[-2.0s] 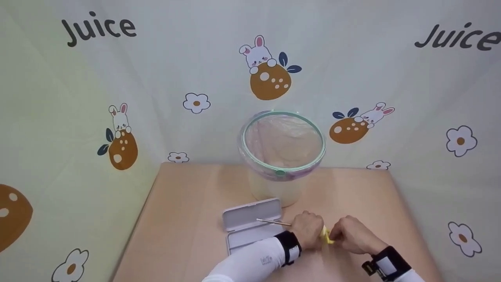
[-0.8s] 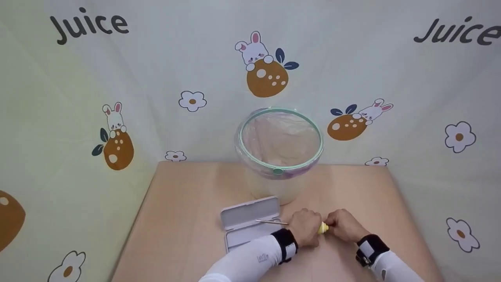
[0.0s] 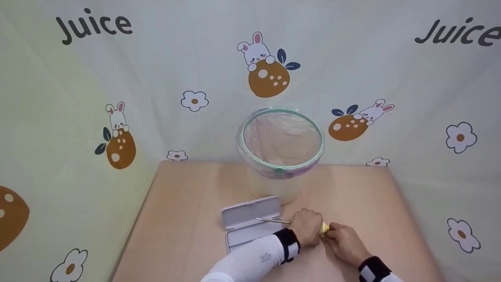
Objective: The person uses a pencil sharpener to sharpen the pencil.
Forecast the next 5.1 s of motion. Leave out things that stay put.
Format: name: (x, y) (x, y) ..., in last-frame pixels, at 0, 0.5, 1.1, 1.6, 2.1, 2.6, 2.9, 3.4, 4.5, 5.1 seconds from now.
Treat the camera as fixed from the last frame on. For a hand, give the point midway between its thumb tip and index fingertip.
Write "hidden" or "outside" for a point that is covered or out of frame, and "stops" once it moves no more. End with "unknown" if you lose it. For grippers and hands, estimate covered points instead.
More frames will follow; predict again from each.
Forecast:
right hand: (320, 241) (321, 245) (327, 239) (327, 226) (323, 235) (320, 243) (321, 246) (322, 247) (329, 226) (325, 232)

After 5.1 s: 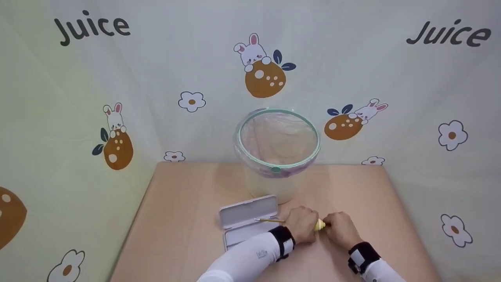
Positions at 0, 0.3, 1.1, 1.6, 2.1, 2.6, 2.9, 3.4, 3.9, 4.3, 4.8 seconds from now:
right hand: (322, 230) (317, 237) (323, 246) (327, 242) (325, 227) (322, 217) (321, 223) (318, 238) (320, 245) (323, 246) (324, 238)

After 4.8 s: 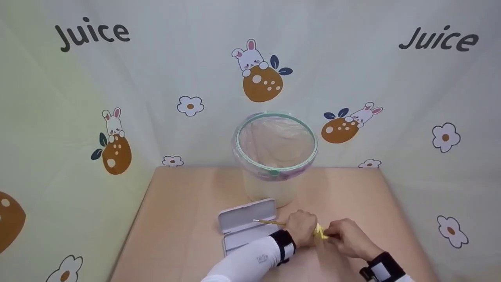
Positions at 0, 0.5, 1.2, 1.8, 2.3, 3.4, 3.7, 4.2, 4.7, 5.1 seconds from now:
right hand: (323, 241) (323, 234) (321, 221) (319, 220) (319, 247) (321, 232) (321, 226) (318, 217) (315, 236) (315, 247)

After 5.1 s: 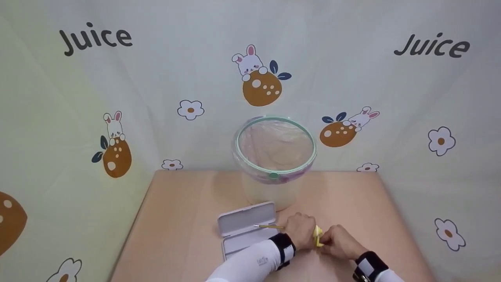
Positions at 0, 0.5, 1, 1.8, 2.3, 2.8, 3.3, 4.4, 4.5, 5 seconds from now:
right hand: (314, 251) (318, 246) (319, 233) (316, 233) (316, 242) (315, 245) (318, 249) (321, 237) (321, 236) (316, 222)

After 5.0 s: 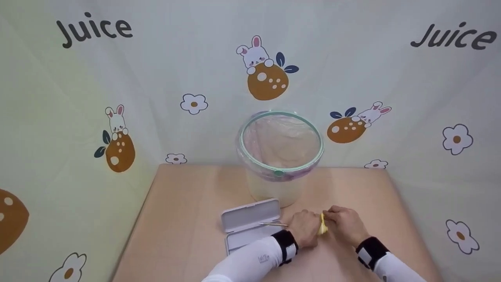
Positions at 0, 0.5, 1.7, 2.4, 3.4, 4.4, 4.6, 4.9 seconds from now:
right hand: (322, 220) (319, 239) (326, 246) (328, 232) (325, 231) (321, 249) (323, 248) (325, 243)

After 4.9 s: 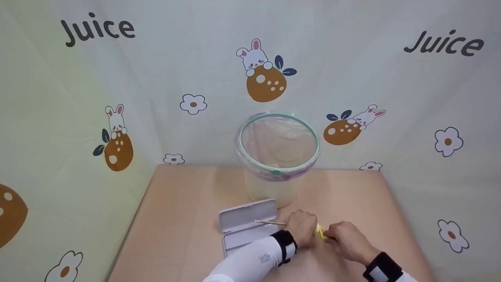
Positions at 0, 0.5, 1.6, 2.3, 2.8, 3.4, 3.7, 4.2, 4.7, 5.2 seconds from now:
right hand: (321, 242) (322, 231) (318, 227) (317, 246) (323, 240) (322, 229) (319, 219) (319, 236) (318, 246) (321, 237)

